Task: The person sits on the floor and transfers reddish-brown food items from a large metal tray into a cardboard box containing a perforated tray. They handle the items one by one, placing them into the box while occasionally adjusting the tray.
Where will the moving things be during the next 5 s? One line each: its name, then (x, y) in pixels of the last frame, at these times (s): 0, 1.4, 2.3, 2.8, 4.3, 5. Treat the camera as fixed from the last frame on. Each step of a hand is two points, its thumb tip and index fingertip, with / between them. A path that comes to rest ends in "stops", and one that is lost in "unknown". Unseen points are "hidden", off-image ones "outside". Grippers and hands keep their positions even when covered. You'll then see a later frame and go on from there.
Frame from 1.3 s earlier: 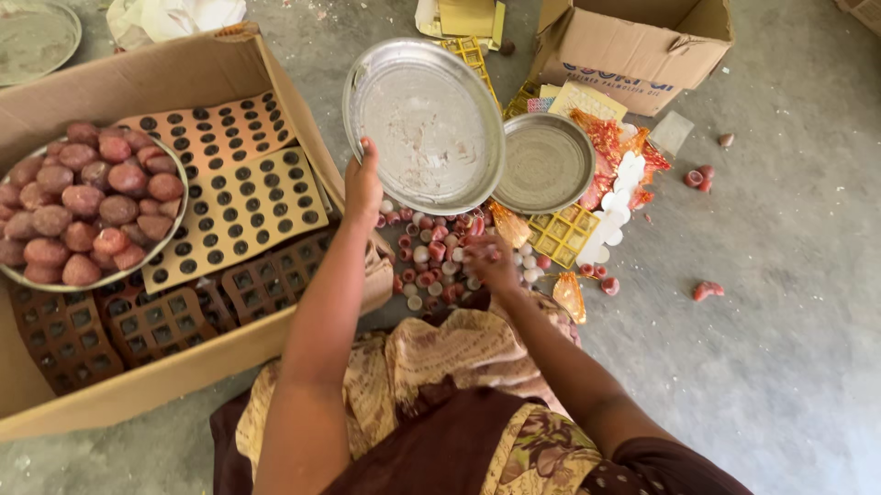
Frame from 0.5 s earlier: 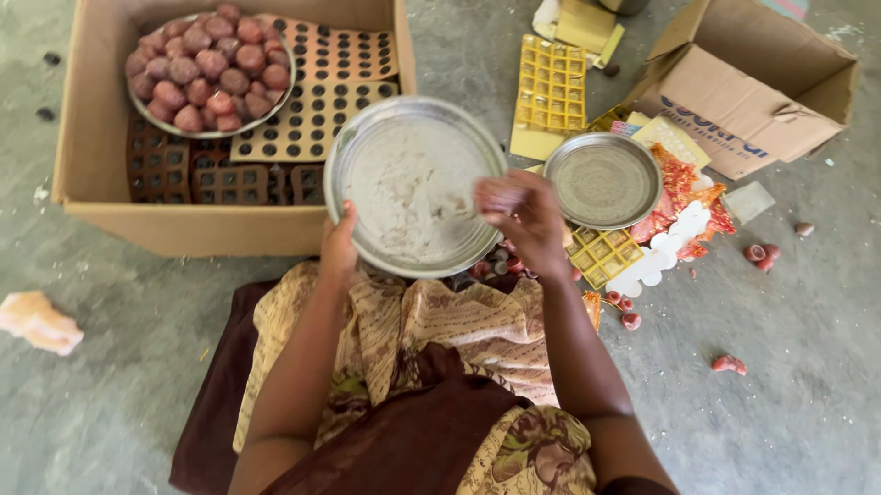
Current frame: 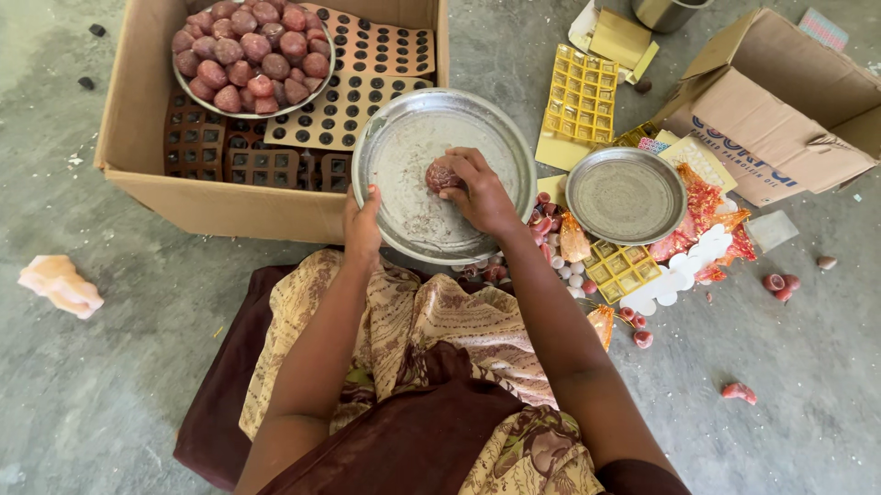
large textured red fruit mold: (443, 175) (453, 158) stops
left hand: (373, 186)/(372, 173) (367, 179)/(354, 197) (366, 183)/(362, 196) (368, 177)/(360, 196) (375, 168)/(364, 189) (377, 169)/(369, 180)
right hand: (441, 194)/(438, 162) (527, 245)/(540, 226) (612, 291)/(622, 294) (534, 241)/(531, 216) (529, 218)/(530, 211) (508, 202)/(516, 177)

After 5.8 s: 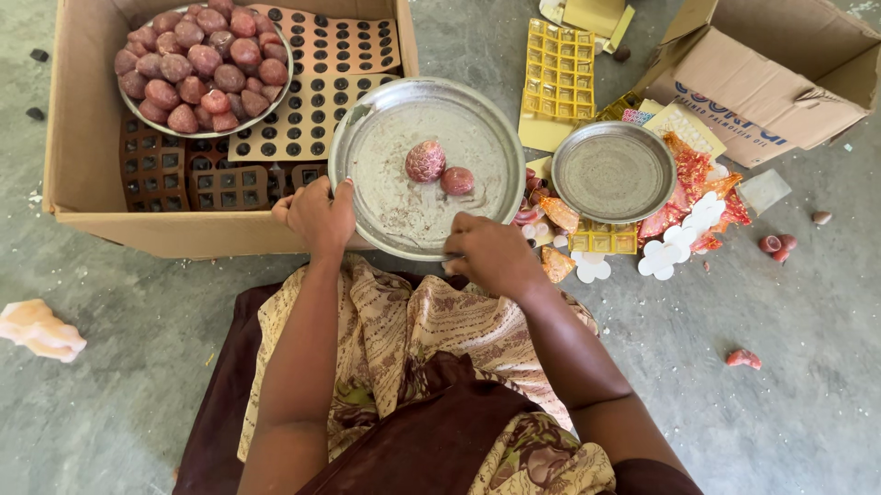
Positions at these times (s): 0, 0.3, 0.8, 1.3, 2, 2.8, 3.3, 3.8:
right hand: (450, 265)/(452, 252) (524, 247)/(526, 241) (574, 237)/(579, 209) (428, 222)/(430, 188) (560, 193)/(563, 188) (480, 234)/(483, 214) (484, 242)/(480, 221) (468, 246)/(472, 240)

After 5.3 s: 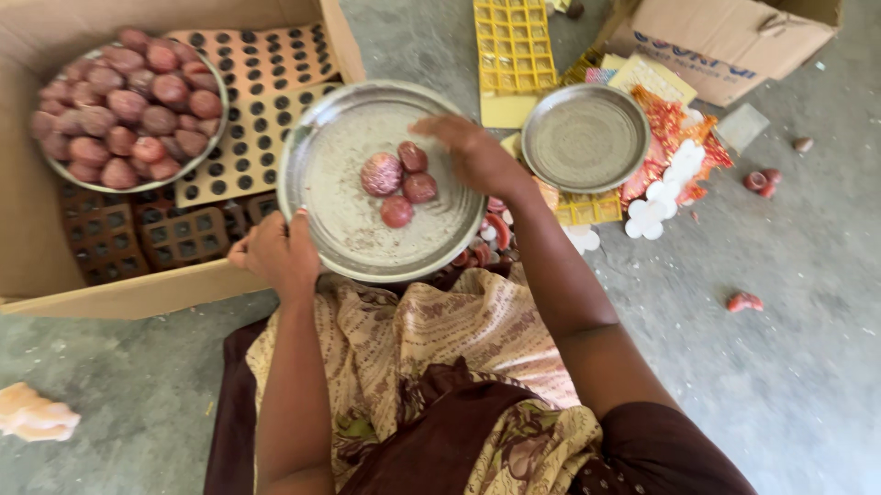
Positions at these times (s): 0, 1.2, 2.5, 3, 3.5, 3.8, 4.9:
large round steel plate: (381, 180) (375, 185) (365, 179) (364, 180) (367, 180) stops
orange cone-shaped mold: (548, 195) (548, 195) (599, 211) (564, 211) stops
left hand: (301, 213)/(298, 229) (297, 220)/(294, 250) stops
right hand: (453, 141)/(416, 122) (490, 207)/(493, 196) (591, 218)/(598, 222) (480, 257)/(468, 245) (503, 248)/(486, 229) (472, 282)/(450, 270) (503, 225)/(513, 221)

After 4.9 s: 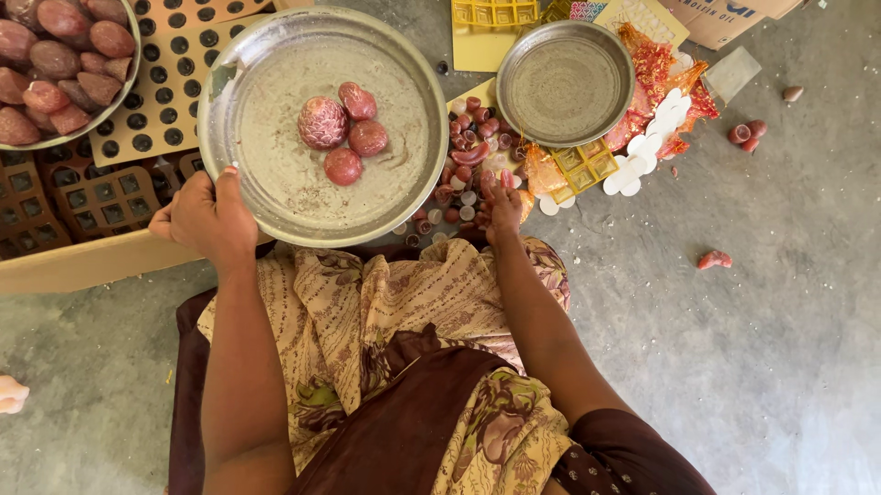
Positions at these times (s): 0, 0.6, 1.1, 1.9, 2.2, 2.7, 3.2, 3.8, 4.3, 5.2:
small round red fruit mold: hidden hidden (496, 173) (304, 166) stops
small round red fruit mold: hidden hidden hidden hidden hidden (259, 128) (267, 121) (281, 122) stops
left hand: (230, 172)/(228, 205) (231, 169)/(231, 199) (232, 165)/(234, 181) (229, 162)/(234, 188) (231, 160)/(235, 187) (228, 158)/(234, 186) (226, 159)/(233, 188) (230, 167)/(231, 186) (231, 166)/(233, 192) (228, 160)/(228, 187)
right hand: (479, 188)/(490, 183) (454, 199)/(472, 190) (487, 185)/(494, 158) (290, 177)/(286, 134) (262, 107)/(292, 110) (289, 152)/(265, 133) (288, 139)/(276, 133) (313, 175)/(282, 147) (464, 134)/(468, 126) (508, 171)/(512, 157)

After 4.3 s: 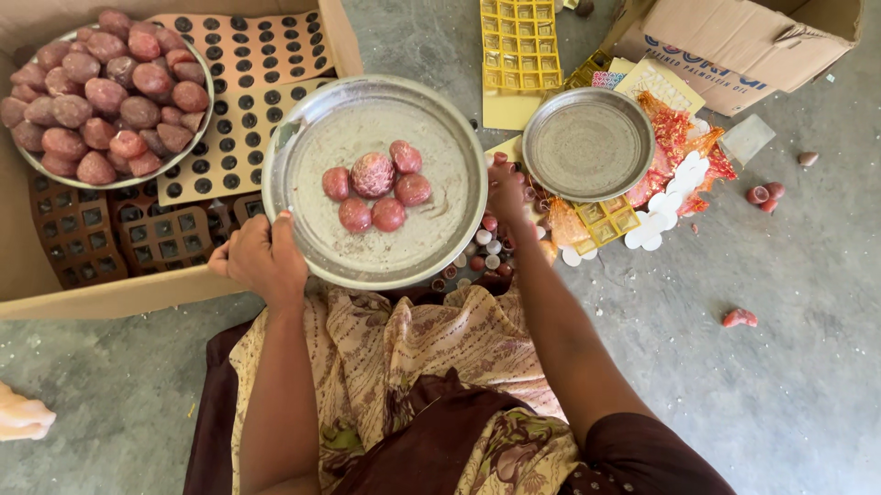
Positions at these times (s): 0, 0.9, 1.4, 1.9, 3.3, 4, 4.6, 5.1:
large round steel plate: (374, 182) (369, 176) (366, 177) (362, 175) (359, 172) (368, 170) stops
cream egg-shaped mold: hidden (522, 210) hidden hidden hidden hidden (385, 112) (359, 132)
right hand: (487, 183)/(490, 175) (528, 217)/(532, 204) (468, 255)/(474, 224) (464, 261)/(458, 236) (484, 230)/(488, 215) (517, 235)/(520, 225) (391, 136)/(379, 106) (364, 88)/(361, 81)

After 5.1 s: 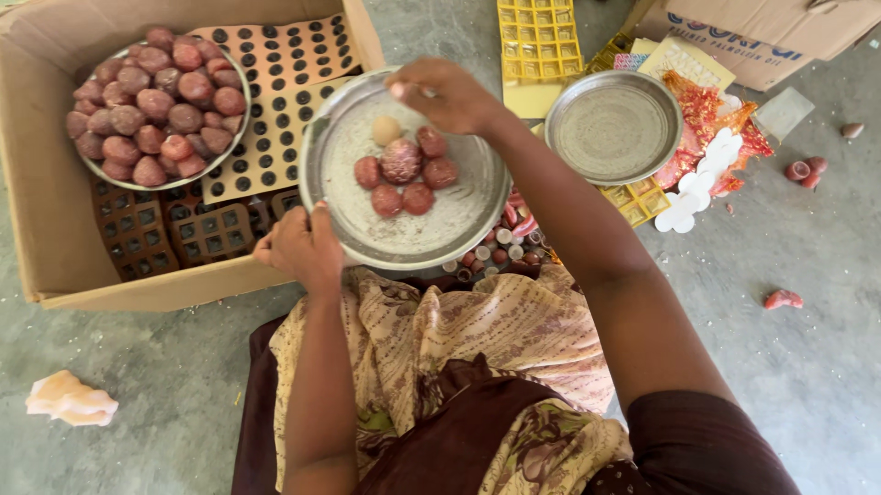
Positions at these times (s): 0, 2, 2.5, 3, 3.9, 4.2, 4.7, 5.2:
large round steel plate: (403, 169) (328, 195) (365, 172) (368, 176) (384, 176) (384, 171) (389, 167) (396, 160)
small yellow grid tray: (637, 199) (606, 208) (605, 192) (621, 189) (604, 200) stops
curved red mold: hidden hidden hidden hidden (636, 162) (595, 216) (569, 224) (569, 224)
left hand: (319, 207)/(320, 225) (276, 247)/(273, 260) (293, 225)/(289, 231) (301, 233)/(297, 244) (310, 222)/(310, 242) (310, 214)/(309, 236) (313, 205)/(310, 227) (319, 197)/(314, 222)
right hand: (395, 92)/(391, 86) (619, 240)/(627, 219) (551, 241)/(554, 216) (574, 213)/(593, 189) (640, 166)/(642, 151) (597, 215)/(602, 205) (496, 235)/(491, 204) (493, 227)/(494, 203)

